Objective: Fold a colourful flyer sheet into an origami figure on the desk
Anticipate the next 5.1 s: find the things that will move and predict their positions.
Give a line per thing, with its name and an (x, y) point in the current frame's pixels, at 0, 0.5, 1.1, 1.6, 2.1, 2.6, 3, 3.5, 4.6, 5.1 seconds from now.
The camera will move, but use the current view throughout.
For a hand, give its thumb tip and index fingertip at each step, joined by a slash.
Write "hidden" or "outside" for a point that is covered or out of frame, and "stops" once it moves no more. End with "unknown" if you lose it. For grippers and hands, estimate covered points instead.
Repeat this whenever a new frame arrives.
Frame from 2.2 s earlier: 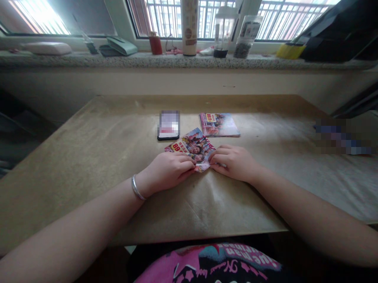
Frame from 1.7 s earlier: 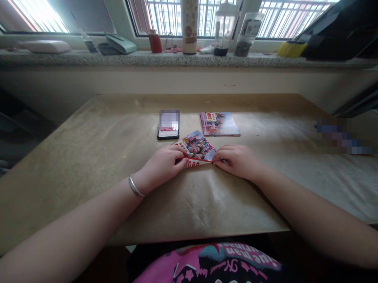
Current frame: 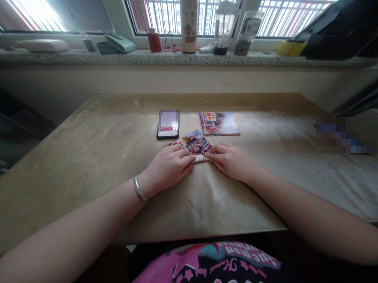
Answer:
left hand: (193, 164)/(195, 160) (188, 161)/(197, 158) (187, 161)/(194, 158) (190, 162)/(195, 158) (197, 166)/(200, 157) (201, 171)/(203, 156) (201, 173)/(204, 156) (201, 173)/(204, 156) stops
right hand: (211, 160)/(203, 157) (211, 159)/(205, 156) (211, 161)/(206, 159) (211, 160)/(204, 158) (217, 158)/(213, 160) (218, 158)/(213, 160) (221, 158)/(217, 160) (224, 158)/(221, 160) (219, 158)/(211, 160) (225, 156)/(219, 156)

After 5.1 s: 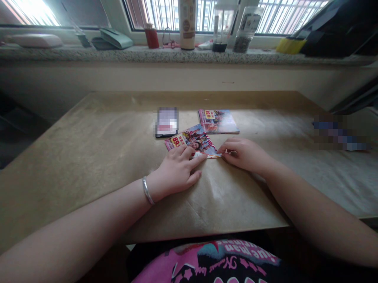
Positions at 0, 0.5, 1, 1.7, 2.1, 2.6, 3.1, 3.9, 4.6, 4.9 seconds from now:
right hand: (224, 154)/(219, 154) (221, 159)/(213, 160) (221, 159)/(213, 159) (219, 157)/(214, 159) (219, 156)/(214, 158) (220, 156)/(214, 158) (220, 157)/(213, 159) (226, 158)/(217, 160) (229, 153)/(219, 155) (219, 159)/(210, 160)

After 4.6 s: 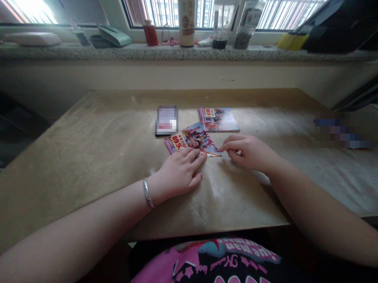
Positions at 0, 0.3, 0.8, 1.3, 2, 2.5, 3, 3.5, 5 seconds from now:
left hand: (203, 175)/(206, 155) (202, 174)/(206, 155) (203, 174)/(206, 155) (203, 171)/(207, 155) (189, 168)/(193, 160) (182, 166)/(184, 164) (172, 164)/(170, 169) (169, 160)/(162, 166) (198, 159)/(193, 160)
right hand: (228, 151)/(218, 153) (219, 157)/(210, 159) (217, 159)/(211, 160) (217, 159)/(212, 160) (217, 159)/(210, 160) (218, 158)/(211, 160) (217, 159)/(210, 160) (217, 159)/(210, 160) (207, 157)/(204, 158)

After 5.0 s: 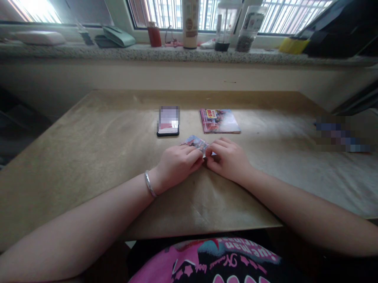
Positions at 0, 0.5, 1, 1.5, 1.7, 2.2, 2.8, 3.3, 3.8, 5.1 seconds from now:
colourful folded flyer sheet: (196, 145) (196, 146) (196, 144) (197, 144) (198, 143) (200, 143) (200, 144) (201, 144) (202, 146) (206, 154)
left hand: (202, 159)/(197, 160) (200, 157)/(197, 158) (192, 151)/(190, 152) (192, 151)/(190, 153) (195, 152)/(193, 153) (200, 155)/(198, 157) (199, 155)/(193, 159) (193, 153)/(189, 156) (186, 148)/(182, 151) (195, 168)/(201, 157)
right hand: (210, 158)/(208, 158) (212, 158)/(210, 159) (221, 153)/(221, 154) (228, 146)/(227, 147) (214, 152)/(215, 152) (209, 154)/(211, 158) (211, 157)/(211, 161) (219, 155)/(222, 157) (223, 156)/(227, 158) (218, 150)/(214, 145)

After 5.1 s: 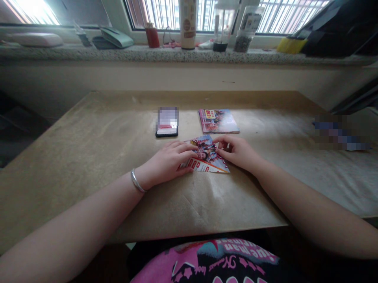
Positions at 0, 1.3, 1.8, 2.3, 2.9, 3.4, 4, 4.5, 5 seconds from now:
colourful folded flyer sheet: (204, 155) (209, 153) (208, 150) (207, 150) (207, 146) (206, 147) (213, 150) stops
left hand: (193, 169)/(199, 157) (199, 184)/(210, 170) (197, 175)/(202, 157) (194, 163)/(191, 162) (189, 152)/(190, 153) (193, 157)/(195, 156) (195, 174)/(203, 155) (189, 156)/(195, 155) (193, 164)/(202, 158)
right hand: (216, 151)/(212, 145) (223, 145)/(217, 143) (222, 146)/(217, 143) (217, 151)/(212, 150) (212, 163)/(209, 154) (218, 161)/(214, 161) (218, 153)/(222, 156) (215, 151)/(223, 156) (218, 150)/(222, 153)

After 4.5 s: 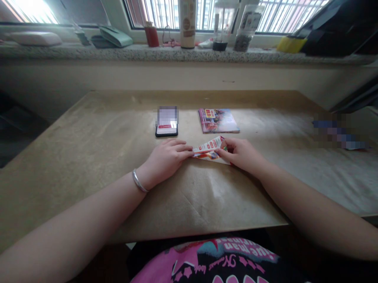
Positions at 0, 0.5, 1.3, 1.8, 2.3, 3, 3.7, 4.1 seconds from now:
left hand: (189, 156)/(196, 155) (193, 163)/(203, 158) (196, 170)/(206, 157) (195, 169)/(204, 160) (194, 169)/(200, 160) (195, 171)/(202, 161) (194, 169)/(201, 163) (193, 167)/(201, 163)
right hand: (215, 150)/(223, 155) (218, 150)/(222, 152) (216, 149)/(215, 145) (212, 151)/(216, 153) (211, 152)/(215, 153) (207, 152)/(212, 154) stops

